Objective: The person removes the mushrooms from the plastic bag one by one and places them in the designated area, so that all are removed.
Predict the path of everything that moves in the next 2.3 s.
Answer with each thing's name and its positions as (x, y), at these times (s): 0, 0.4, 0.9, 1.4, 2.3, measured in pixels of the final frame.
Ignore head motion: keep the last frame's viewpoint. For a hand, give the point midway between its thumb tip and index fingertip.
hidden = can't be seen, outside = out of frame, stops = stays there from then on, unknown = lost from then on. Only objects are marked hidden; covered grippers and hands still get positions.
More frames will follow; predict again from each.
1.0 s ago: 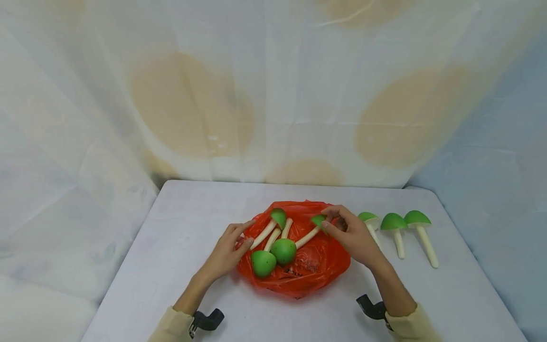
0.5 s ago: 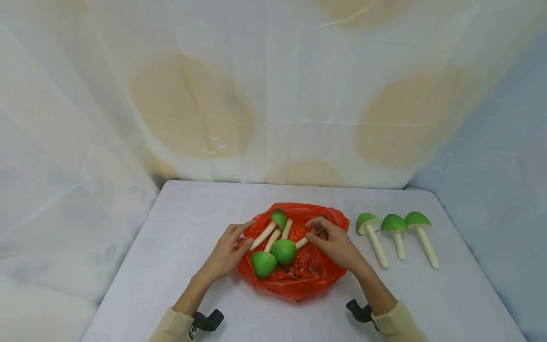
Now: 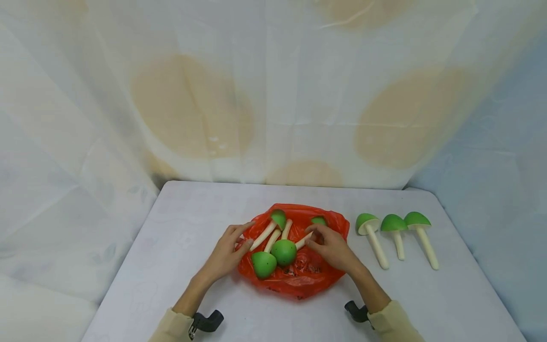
right hand: (306, 238) (297, 236) (290, 236) stops

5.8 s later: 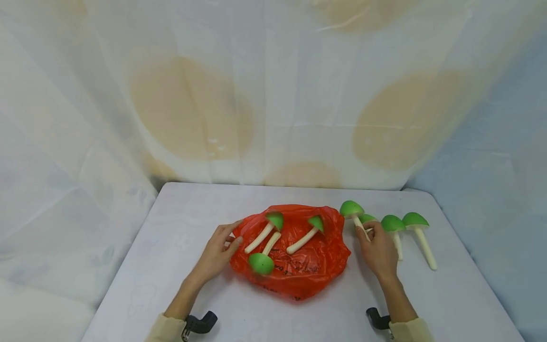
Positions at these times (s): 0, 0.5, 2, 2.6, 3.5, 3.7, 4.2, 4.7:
green-capped toy mushroom: (355, 217) (352, 219) (359, 232) stops
right hand: (362, 227) (359, 231) (366, 236) (353, 226) (298, 234) (291, 236) (282, 240) (274, 246)

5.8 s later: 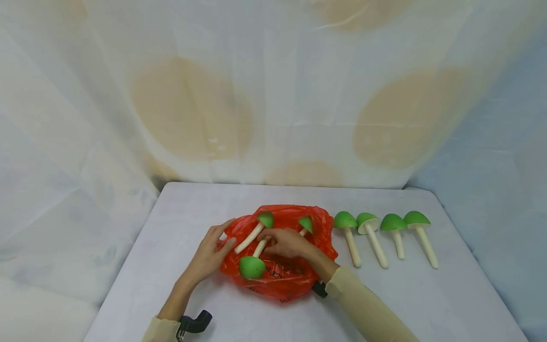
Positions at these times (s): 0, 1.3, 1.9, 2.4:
green-capped toy mushroom: (256, 258) (257, 252) (271, 240) (297, 226)
right hand: (262, 247) (269, 240) (286, 230) (316, 221)

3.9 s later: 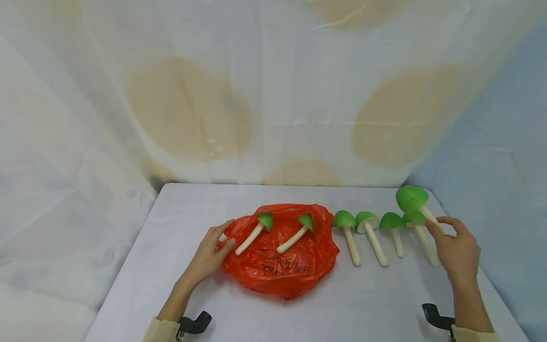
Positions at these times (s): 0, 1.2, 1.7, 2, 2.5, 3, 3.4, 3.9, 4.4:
green-capped toy mushroom: (420, 206) (447, 217) (447, 225) (444, 229) (446, 231) stops
right hand: (435, 222) (462, 237) (462, 247) (457, 252) (459, 252) (455, 243) (426, 226) (352, 215) (310, 223)

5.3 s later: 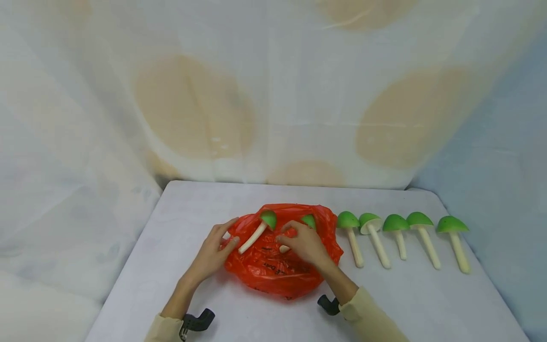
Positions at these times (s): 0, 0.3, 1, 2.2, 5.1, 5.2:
green-capped toy mushroom: (306, 226) (306, 226) (303, 231) (290, 230) hidden (406, 266)
right hand: (280, 235) (295, 239) (299, 244) (283, 246) unknown

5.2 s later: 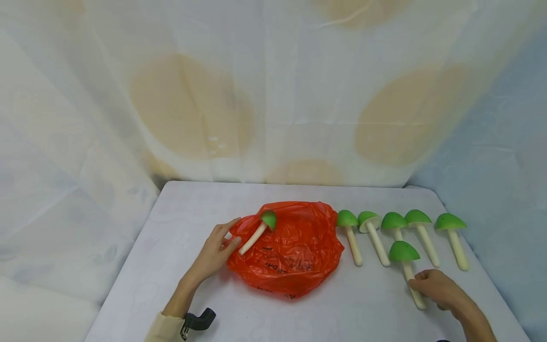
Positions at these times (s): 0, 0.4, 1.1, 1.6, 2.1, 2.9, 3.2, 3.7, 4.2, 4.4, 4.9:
green-capped toy mushroom: (407, 268) (412, 280) stops
green-capped toy mushroom: (261, 230) (261, 230) (261, 230) (261, 230) (261, 230) (266, 231) (271, 233) (279, 236) (313, 223) (337, 222) hidden
right hand: (413, 286) (414, 280) (372, 251) (288, 242) (262, 242) (261, 245) (270, 244) (288, 246) (323, 238) (346, 237) unknown

